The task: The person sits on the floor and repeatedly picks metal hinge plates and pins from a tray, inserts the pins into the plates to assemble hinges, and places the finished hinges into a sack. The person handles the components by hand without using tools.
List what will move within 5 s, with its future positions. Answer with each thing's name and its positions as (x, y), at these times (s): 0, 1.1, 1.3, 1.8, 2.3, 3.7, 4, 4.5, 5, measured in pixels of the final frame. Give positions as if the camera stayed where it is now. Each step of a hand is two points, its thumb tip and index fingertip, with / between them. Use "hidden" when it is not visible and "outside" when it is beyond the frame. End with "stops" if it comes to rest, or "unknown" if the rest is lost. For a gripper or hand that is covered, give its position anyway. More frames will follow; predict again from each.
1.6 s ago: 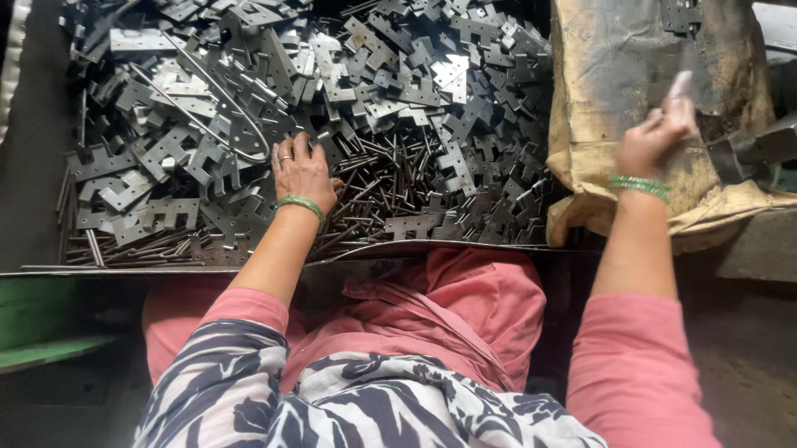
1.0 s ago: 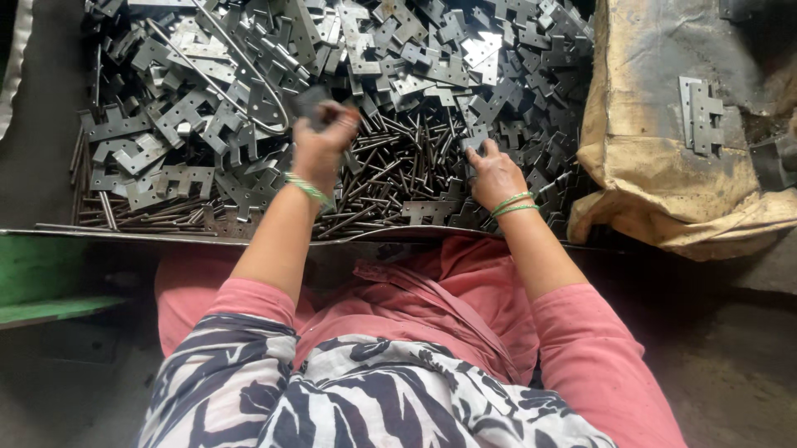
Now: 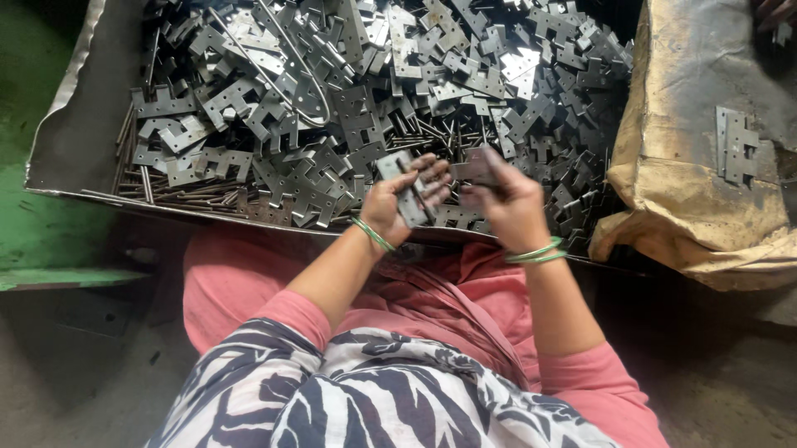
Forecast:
steel hinge plate: (405, 187) (718, 133) (718, 133) (718, 133) (718, 133) hidden hidden hidden hidden
steel hinge plate: (474, 168) (730, 137) (730, 137) (730, 137) (730, 137) hidden hidden hidden hidden
steel hinge plate: hidden (384, 147) (405, 153) (387, 155) (410, 180) (686, 106) (697, 124) (697, 124) hidden
steel hinge plate: hidden hidden hidden (472, 178) (494, 197) (689, 111) (709, 125) (709, 125) hidden
steel hinge plate: hidden hidden hidden hidden hidden hidden hidden (368, 127) (403, 160)
left hand: (411, 165)/(429, 157) (388, 152)/(381, 146) (391, 133)/(400, 140) (391, 173)/(393, 157) (399, 188)/(411, 168) (331, 151)/(304, 98) (340, 134)/(311, 89) (376, 139)/(379, 123) (390, 156)/(388, 149)
right hand: (476, 188)/(479, 151) (533, 175)/(521, 155) (474, 189)/(460, 181) (489, 181)/(477, 175) (491, 204)/(488, 189) (672, 141)/(682, 117) (623, 153)/(616, 129) (481, 191)/(476, 170) (505, 168)/(505, 152)

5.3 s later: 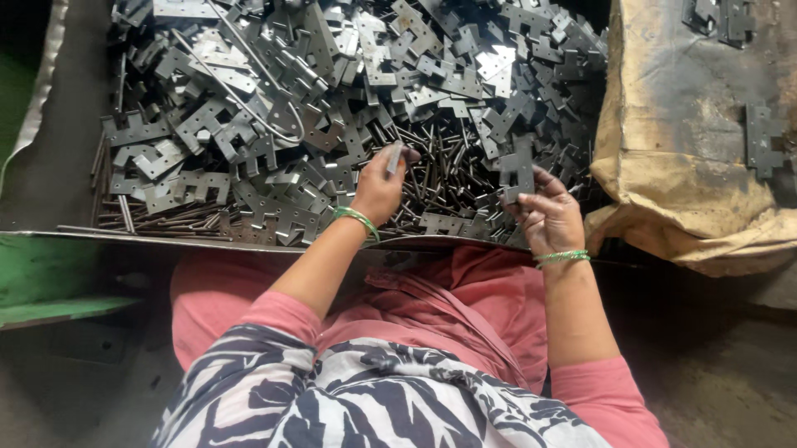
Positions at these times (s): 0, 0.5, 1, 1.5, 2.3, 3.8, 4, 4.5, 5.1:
steel hinge plate: (395, 159) (432, 169) (634, 70) (669, 89) (731, 123) stops
steel hinge plate: (516, 169) (451, 181) (659, 69) (690, 89) (744, 123) stops
steel hinge plate: hidden hidden hidden hidden (137, 120) (445, 171) (730, 99) (725, 112) (719, 128)
steel hinge plate: hidden hidden hidden hidden hidden (463, 163) (741, 99) (736, 113) (730, 129)
steel hinge plate: hidden hidden hidden hidden hidden hidden hidden (335, 170) (326, 137)
bent U-shaped metal rod: (252, 85) (252, 85) (253, 56) (254, 36) (222, 109) stops
left hand: (399, 161)/(407, 150) (443, 166)/(446, 168) (254, 106)/(234, 96) (246, 71)/(227, 61) (63, 87)/(91, 80) (414, 185)/(416, 158) (313, 175)/(306, 154) (318, 178)/(318, 166) (336, 98)/(330, 94)
right hand: (523, 196)/(529, 168) (454, 198)/(460, 161) (636, 102)/(668, 63) (678, 88)/(684, 58) (509, 123)/(485, 92) (473, 178)/(467, 149) (701, 119)/(727, 87) (683, 108)/(679, 114) (498, 165)/(495, 147)

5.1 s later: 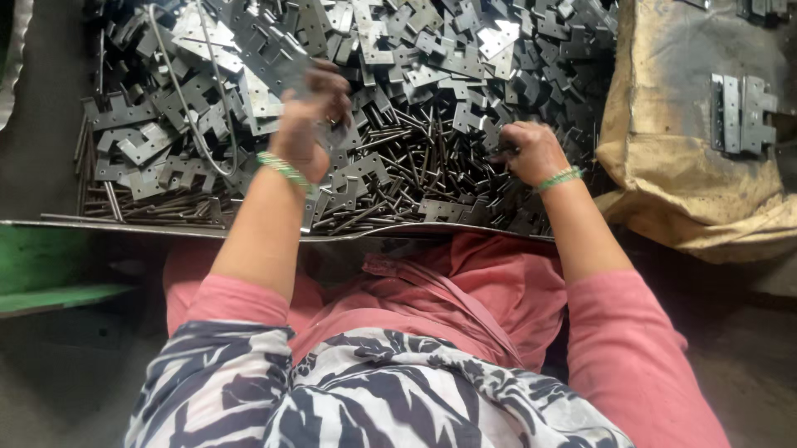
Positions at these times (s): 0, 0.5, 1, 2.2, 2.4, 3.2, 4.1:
steel hinge plate: (326, 112) (393, 134) (404, 174) (709, 96) stops
steel hinge plate: (502, 154) (530, 163) (471, 140) (723, 96) stops
steel hinge plate: hidden hidden hidden (354, 150) (287, 92) (395, 163) (350, 175)
steel hinge plate: hidden hidden hidden hidden hidden (466, 159) (441, 169)
left hand: (338, 73)/(332, 69) (382, 130)/(385, 120) (420, 163)/(429, 150) (341, 127)/(354, 134) (312, 127)/(290, 55) (374, 172)/(376, 160) (365, 160)/(372, 146)
right hand: (503, 153)/(501, 134) (552, 133)/(550, 135) (469, 165)/(480, 109) (518, 191)/(504, 175) (528, 206)/(516, 183) (473, 180)/(482, 158) (457, 188)/(443, 172)

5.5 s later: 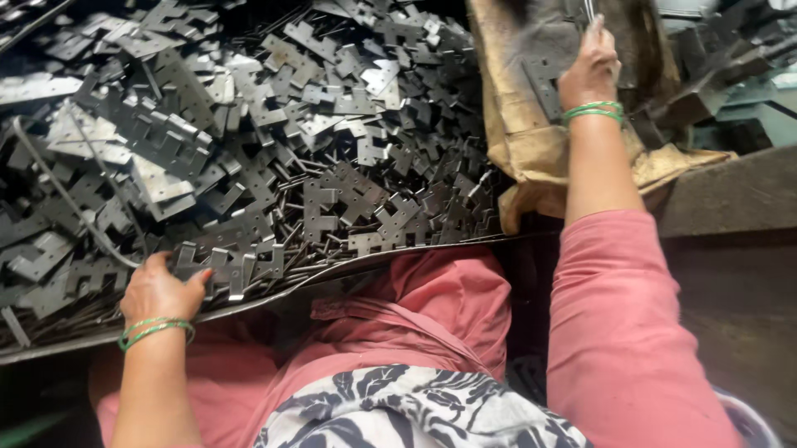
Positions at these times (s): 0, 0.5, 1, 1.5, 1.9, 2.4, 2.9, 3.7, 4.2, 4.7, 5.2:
steel hinge plate: (197, 264) (207, 217) (233, 187) (285, 195) (319, 224) (410, 144) (552, 45) hidden hidden hidden hidden
steel hinge plate: hidden hidden (340, 169) (396, 144) (330, 197) (420, 141) (560, 44) hidden hidden hidden hidden
steel hinge plate: hidden hidden hidden hidden hidden hidden (205, 222) (317, 204) (234, 208) (355, 212) (585, 66)
steel hinge plate: hidden hidden hidden hidden hidden hidden hidden (383, 166) (379, 168) (369, 203) (594, 67)
left hand: (208, 273)/(164, 255) (174, 215)/(162, 207) (253, 211)/(257, 187) (296, 203)/(299, 199) (287, 196)/(319, 188) (237, 248)/(184, 223) (227, 235)/(195, 215) (302, 203)/(302, 202) (231, 181)/(237, 166) (343, 236)/(335, 210) (240, 222)/(232, 215)
right hand: (582, 60)/(603, 16) (354, 188)/(327, 162) (351, 166)/(348, 158) (401, 151)/(405, 139) (349, 218)/(338, 183) (440, 162)/(429, 131) (550, 72)/(563, 29) (392, 176)/(392, 159) (389, 187)/(384, 161) (380, 217)/(370, 187) (595, 104)/(605, 54)

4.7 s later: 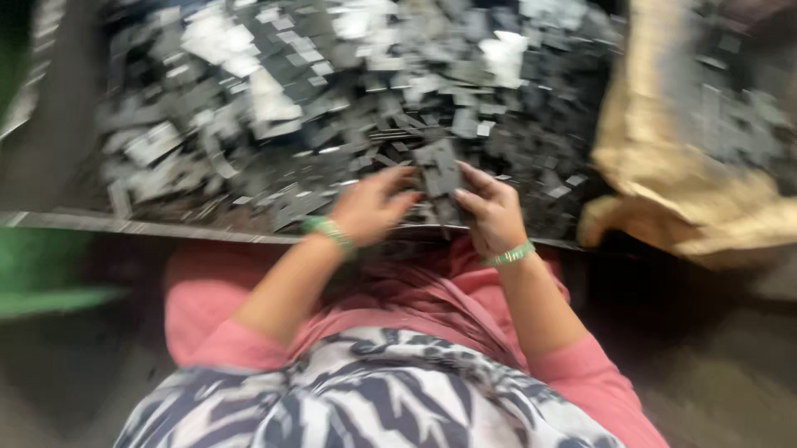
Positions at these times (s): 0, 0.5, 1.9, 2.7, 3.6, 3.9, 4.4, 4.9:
steel hinge plate: (431, 179) (719, 90) hidden hidden hidden hidden hidden hidden
steel hinge plate: (447, 174) (730, 93) hidden hidden hidden hidden hidden hidden
steel hinge plate: hidden (310, 151) (339, 142) (492, 164) hidden hidden hidden hidden
steel hinge plate: hidden hidden (487, 157) (507, 161) hidden hidden hidden hidden
steel hinge plate: hidden hidden hidden hidden (280, 114) (384, 142) (362, 125) (428, 200)
steel hinge plate: hidden hidden hidden hidden hidden hidden (490, 159) (440, 201)
left hand: (412, 201)/(409, 173) (312, 159)/(307, 150) (344, 113)/(355, 120) (332, 212)/(332, 171) (264, 106)/(247, 62) (378, 155)/(388, 130) (381, 130)/(380, 132) (420, 161)/(435, 168)
right hand: (455, 192)/(452, 159) (714, 135)/(749, 82) (493, 165)/(495, 143) (519, 176)/(513, 149) (526, 160)/(500, 137) (479, 193)/(457, 180) (506, 155)/(509, 142) (439, 217)/(442, 187)

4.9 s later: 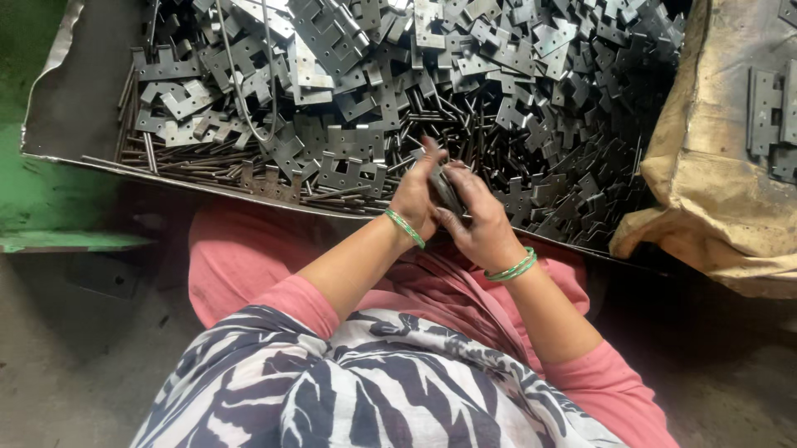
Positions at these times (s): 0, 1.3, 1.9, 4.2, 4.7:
steel hinge plate: (441, 189) (727, 93) hidden hidden hidden
steel hinge plate: (452, 189) (747, 96) hidden hidden hidden
steel hinge plate: hidden (343, 140) (345, 188) hidden hidden
left hand: (434, 147)/(450, 155) (299, 92)/(330, 103) (355, 186)/(348, 180) unknown
right hand: (451, 205)/(455, 174) (675, 135)/(693, 98) (503, 187)/(505, 178) (456, 233)/(460, 199) (601, 242)/(617, 195)

